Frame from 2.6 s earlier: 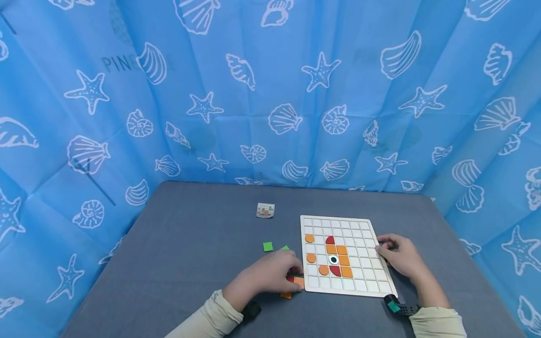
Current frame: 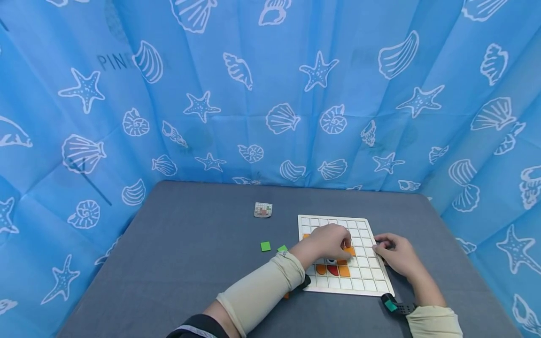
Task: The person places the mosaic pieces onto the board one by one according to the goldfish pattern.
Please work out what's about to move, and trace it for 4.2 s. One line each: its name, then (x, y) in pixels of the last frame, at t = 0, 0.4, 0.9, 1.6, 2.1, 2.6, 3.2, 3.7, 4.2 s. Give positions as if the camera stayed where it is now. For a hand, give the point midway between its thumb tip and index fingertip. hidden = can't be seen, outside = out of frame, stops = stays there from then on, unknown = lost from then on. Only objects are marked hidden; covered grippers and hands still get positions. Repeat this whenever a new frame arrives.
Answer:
left hand: (355, 254) (357, 254) (357, 251) (354, 252) (348, 243) (319, 247) (292, 270) (286, 276) (284, 276)

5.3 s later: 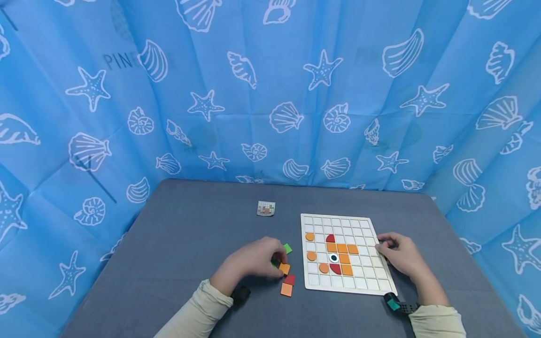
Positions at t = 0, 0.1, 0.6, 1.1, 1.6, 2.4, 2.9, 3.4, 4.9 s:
orange square tile: (284, 269) (287, 266) (321, 252) (344, 251) (356, 257) stops
left hand: (291, 271) (294, 268) (327, 256) (353, 255) (360, 259) (355, 260) (339, 251) (308, 249) (291, 294)

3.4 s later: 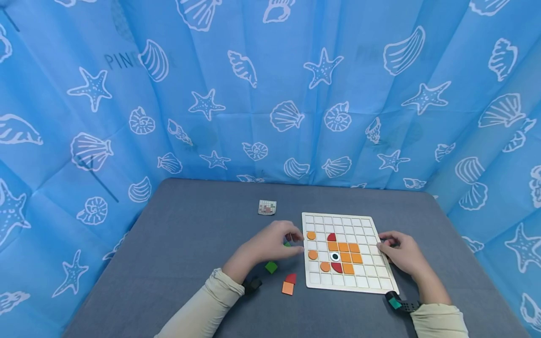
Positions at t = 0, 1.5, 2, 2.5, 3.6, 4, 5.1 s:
orange square tile: (287, 288) (289, 290) (290, 289) (289, 288) (355, 263) (359, 267) (361, 270)
left hand: (309, 248) (292, 293) (295, 293) (295, 291) (361, 266) stops

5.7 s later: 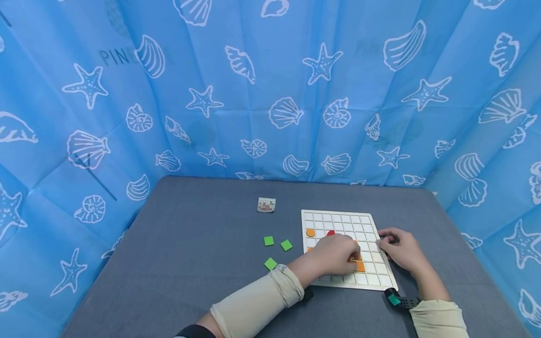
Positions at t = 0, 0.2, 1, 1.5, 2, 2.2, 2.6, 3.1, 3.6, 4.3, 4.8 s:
red quarter-circle tile: (295, 275) (295, 275) (295, 274) (296, 273) (293, 273) (293, 274) (294, 274) (301, 271) (334, 263) (345, 260) (344, 261)
left hand: (360, 263) (348, 254) (307, 269) (304, 278) (299, 278) (298, 278) (300, 278) (308, 275) (342, 266) (352, 262) (342, 256)

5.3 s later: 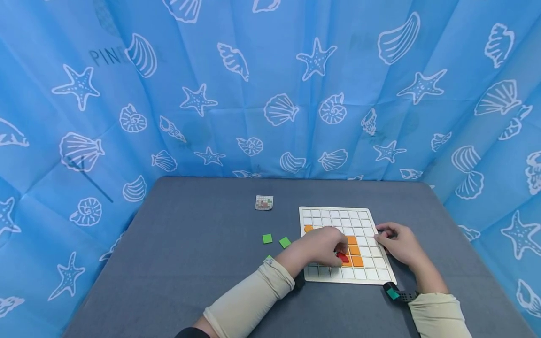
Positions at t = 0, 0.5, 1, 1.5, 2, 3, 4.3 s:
red quarter-circle tile: (342, 256) (347, 259) (356, 258) (365, 257) (368, 260) stops
left hand: (346, 259) (351, 262) (357, 254) (369, 252) (373, 258) (376, 263) (372, 264)

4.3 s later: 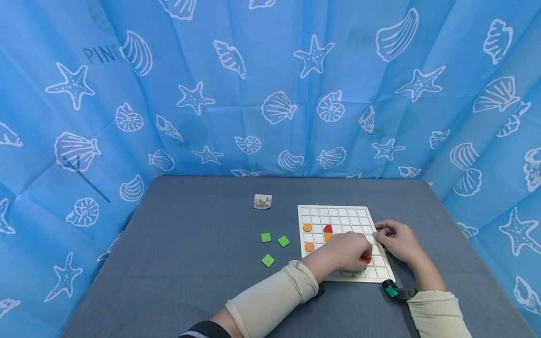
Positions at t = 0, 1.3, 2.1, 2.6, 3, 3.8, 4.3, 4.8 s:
green square tile: (265, 238) hidden (267, 238) (290, 225) (318, 221) (353, 213) (355, 221) (355, 220)
left hand: (371, 262) (281, 232) (274, 240) (297, 226) (325, 222) (359, 215) stops

